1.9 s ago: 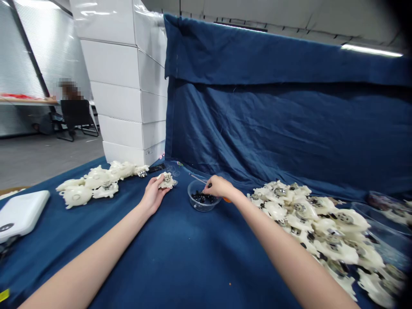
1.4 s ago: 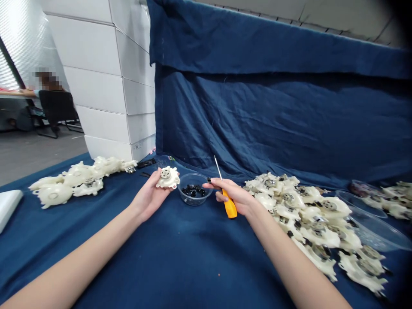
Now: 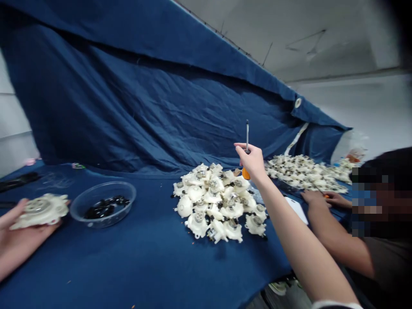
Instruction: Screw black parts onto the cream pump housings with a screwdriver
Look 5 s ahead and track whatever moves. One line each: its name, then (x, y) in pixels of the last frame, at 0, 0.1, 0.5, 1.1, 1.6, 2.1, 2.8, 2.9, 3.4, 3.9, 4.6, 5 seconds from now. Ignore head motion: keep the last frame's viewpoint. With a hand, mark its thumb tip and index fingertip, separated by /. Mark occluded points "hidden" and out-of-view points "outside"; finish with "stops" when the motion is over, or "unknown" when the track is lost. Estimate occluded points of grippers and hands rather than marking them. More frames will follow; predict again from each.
orange and black screwdriver: (247, 154) (219, 163) (114, 187) (106, 191) (124, 189) (145, 238) (142, 236) (141, 236) (135, 241) (125, 257) stops
cream pump housing: (46, 212) (47, 212) (26, 223) (24, 224) (10, 223) (64, 260) (79, 259) (79, 264) (81, 270) (71, 296) (63, 306) (73, 293)
small black plastic part: hidden hidden hidden hidden hidden (119, 229) (111, 239) (111, 240) (105, 246) (90, 265) (87, 270) (89, 270)
right hand: (237, 147)/(235, 146) (201, 157)/(199, 159) (110, 200)/(118, 199) (103, 202)/(112, 195) (104, 198)/(111, 198) (116, 225)/(123, 224) (109, 240)/(113, 233) (109, 240)/(113, 232) (108, 245)/(105, 241) (99, 262)/(84, 259) (96, 264)/(81, 267) (101, 263)/(82, 262)

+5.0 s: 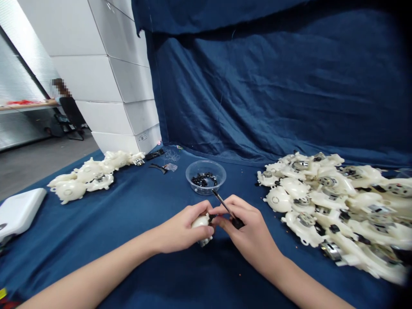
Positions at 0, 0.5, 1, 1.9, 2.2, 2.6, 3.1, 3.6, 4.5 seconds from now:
orange and black screwdriver: (237, 222) (233, 220) (242, 211) (234, 220) (234, 221) (235, 221) (235, 216) (236, 212) (239, 206)
cream pump housing: (203, 228) (200, 225) (185, 204) (191, 207) (191, 207) (192, 206) (193, 203) (191, 200) (190, 199)
small black plastic part: (212, 218) (208, 210) (188, 183) (194, 188) stops
left hand: (216, 226)/(214, 225) (210, 208)/(209, 213) (190, 184)/(192, 191) (197, 190)/(197, 193) (197, 190)/(197, 193) (196, 190)/(196, 194) (201, 191)/(198, 191) (206, 197)/(202, 185) (207, 199)/(203, 191)
right hand: (217, 216)/(207, 210) (214, 216)/(206, 206) (233, 214)/(226, 205) (234, 224)/(220, 207) (234, 225)/(219, 207) (233, 227)/(223, 208) (236, 220)/(223, 203) (239, 217)/(228, 199) (243, 213)/(240, 203)

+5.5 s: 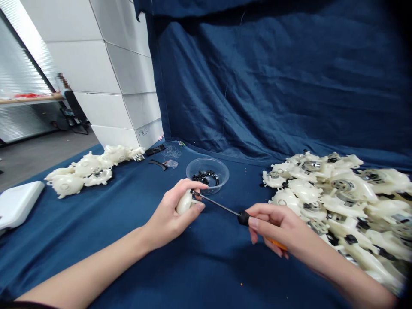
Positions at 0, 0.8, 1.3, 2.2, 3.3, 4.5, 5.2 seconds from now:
orange and black screwdriver: (244, 218) (242, 215) (245, 225) (247, 236) (238, 218) (259, 222) (257, 214)
cream pump housing: (186, 202) (184, 199) (183, 206) (180, 214) (199, 248) (209, 226) (207, 225)
small black plastic part: (192, 192) (190, 189) (191, 198) (190, 205) (210, 225) (227, 215) (228, 220)
left hand: (204, 205)/(208, 189) (203, 203)/(204, 184) (199, 210)/(207, 187) (196, 219)/(209, 195) (211, 202)/(222, 218) (221, 227)/(221, 204) (213, 209)/(209, 217)
right hand: (245, 218)/(239, 221) (243, 223)/(243, 211) (244, 225)/(252, 249) (248, 228)/(242, 251) (208, 237)/(205, 217) (232, 216)/(226, 214) (229, 213)/(227, 221)

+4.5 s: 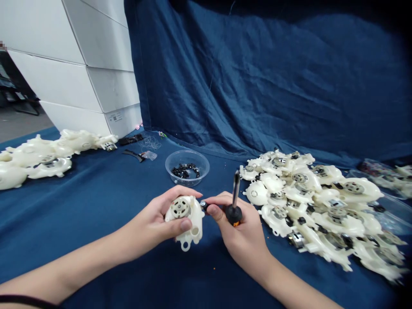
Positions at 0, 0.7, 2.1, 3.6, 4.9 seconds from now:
orange and black screwdriver: (234, 212) (232, 205) (241, 214) (227, 205) (233, 230)
cream pump housing: (185, 219) (183, 218) (183, 229) (172, 192) (170, 212)
small black plastic part: (204, 207) (205, 212) (206, 220) (176, 175) (178, 201)
left hand: (197, 218)/(199, 197) (190, 201)/(186, 210) (189, 246)/(189, 210) (183, 193)/(183, 182) (182, 219)/(194, 187)
right hand: (208, 208)/(203, 206) (206, 205)/(204, 213) (204, 230)/(209, 221) (230, 213)/(223, 191) (236, 223)/(222, 246)

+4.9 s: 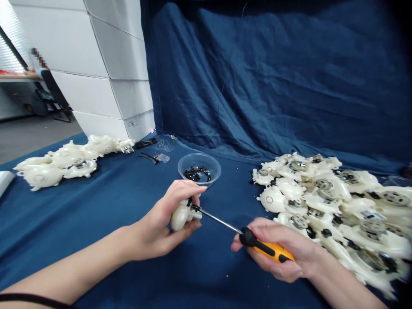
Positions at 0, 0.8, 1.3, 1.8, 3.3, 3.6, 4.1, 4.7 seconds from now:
orange and black screwdriver: (247, 237) (237, 217) (239, 226) (242, 213) (230, 217) (233, 210) (235, 208) (230, 253)
cream pump housing: (185, 215) (185, 200) (185, 204) (187, 202) (189, 222) (190, 230) (190, 232) (189, 216)
small black plastic part: (192, 204) (192, 191) (192, 197) (189, 188) (207, 212) (210, 218) (211, 223) (207, 208)
left hand: (195, 222)/(208, 191) (196, 207)/(202, 179) (194, 211)/(204, 179) (198, 211)/(197, 173) (199, 197)/(198, 207) (201, 199)/(204, 220) (203, 207)/(204, 222) (196, 190)/(193, 201)
right hand: (251, 230)/(236, 253) (239, 224)/(242, 235) (242, 219)/(235, 243) (242, 221)/(237, 206) (206, 221)/(208, 221) (209, 220)/(209, 218) (211, 222)/(209, 221) (201, 255)/(205, 256)

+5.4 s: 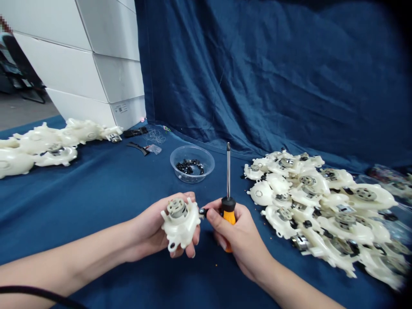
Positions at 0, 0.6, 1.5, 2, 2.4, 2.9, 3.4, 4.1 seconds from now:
orange and black screwdriver: (228, 203) (231, 205) (233, 214) (291, 217) outside outside (394, 214) (248, 181)
cream pump housing: (181, 222) (181, 222) (181, 230) (241, 212) outside (389, 260) hidden hidden
small black plastic part: (203, 213) (205, 213) (205, 219) (266, 211) hidden hidden hidden hidden
left hand: (196, 196)/(194, 214) (194, 197)/(199, 213) (201, 213)/(191, 214) (195, 181)/(194, 189) (207, 192)/(200, 198) (209, 199)/(199, 210) (155, 142)/(169, 173) (100, 141)/(98, 138)
right hand: (206, 209)/(204, 213) (203, 216)/(203, 215) (202, 230)/(202, 213) (258, 216)/(257, 209) outside (406, 256)/(411, 246) (361, 205)/(334, 187) (237, 171)/(233, 178)

